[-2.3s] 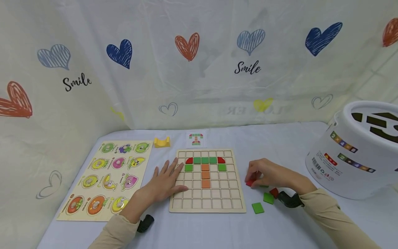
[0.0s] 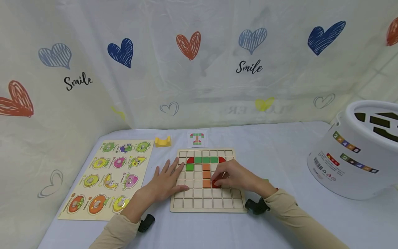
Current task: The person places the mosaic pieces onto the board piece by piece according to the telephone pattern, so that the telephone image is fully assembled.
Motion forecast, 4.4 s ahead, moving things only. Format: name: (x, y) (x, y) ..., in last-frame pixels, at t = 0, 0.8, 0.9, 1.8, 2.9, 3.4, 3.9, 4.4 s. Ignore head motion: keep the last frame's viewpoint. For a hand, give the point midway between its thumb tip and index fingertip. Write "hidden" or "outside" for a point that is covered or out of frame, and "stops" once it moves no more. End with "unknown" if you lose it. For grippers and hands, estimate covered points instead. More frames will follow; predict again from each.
red quarter-circle tile: (276, 192) (276, 192) (276, 192) (276, 192) (278, 193) (270, 181) (231, 181) (203, 182)
right hand: (219, 185) (219, 184) (219, 184) (254, 187) (279, 198) (272, 189) (235, 185) (209, 184)

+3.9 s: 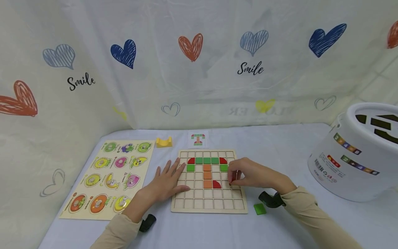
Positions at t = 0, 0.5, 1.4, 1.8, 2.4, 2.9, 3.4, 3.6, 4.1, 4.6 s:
red quarter-circle tile: (232, 182) (204, 182) (199, 184) stops
right hand: (236, 185) (210, 185) (203, 185) (203, 186) (203, 186) (203, 188) (216, 178) (236, 175) (269, 186) (268, 187)

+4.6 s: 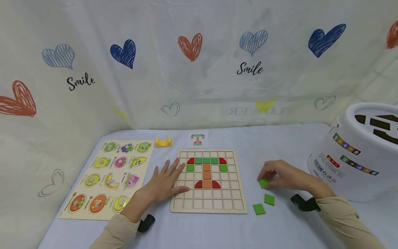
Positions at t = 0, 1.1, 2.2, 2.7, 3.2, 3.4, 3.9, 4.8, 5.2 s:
green square tile: (264, 183) (212, 175) (198, 193) stops
right hand: (267, 187) (216, 177) (201, 194) (202, 193) (204, 195) (208, 197) (252, 197) (272, 202) (274, 203)

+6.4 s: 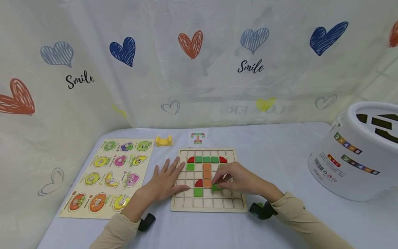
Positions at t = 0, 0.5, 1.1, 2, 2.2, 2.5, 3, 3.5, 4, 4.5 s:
green square tile: (216, 187) (210, 192) stops
green square tile: (260, 205) (260, 205) (260, 205) (260, 205) (260, 205) (260, 205) (260, 209) (258, 209) (234, 196) (219, 191)
right hand: (221, 188) (214, 191) (211, 194) (216, 195) (229, 197) (256, 209) (262, 212) (263, 210) (239, 197) (224, 191)

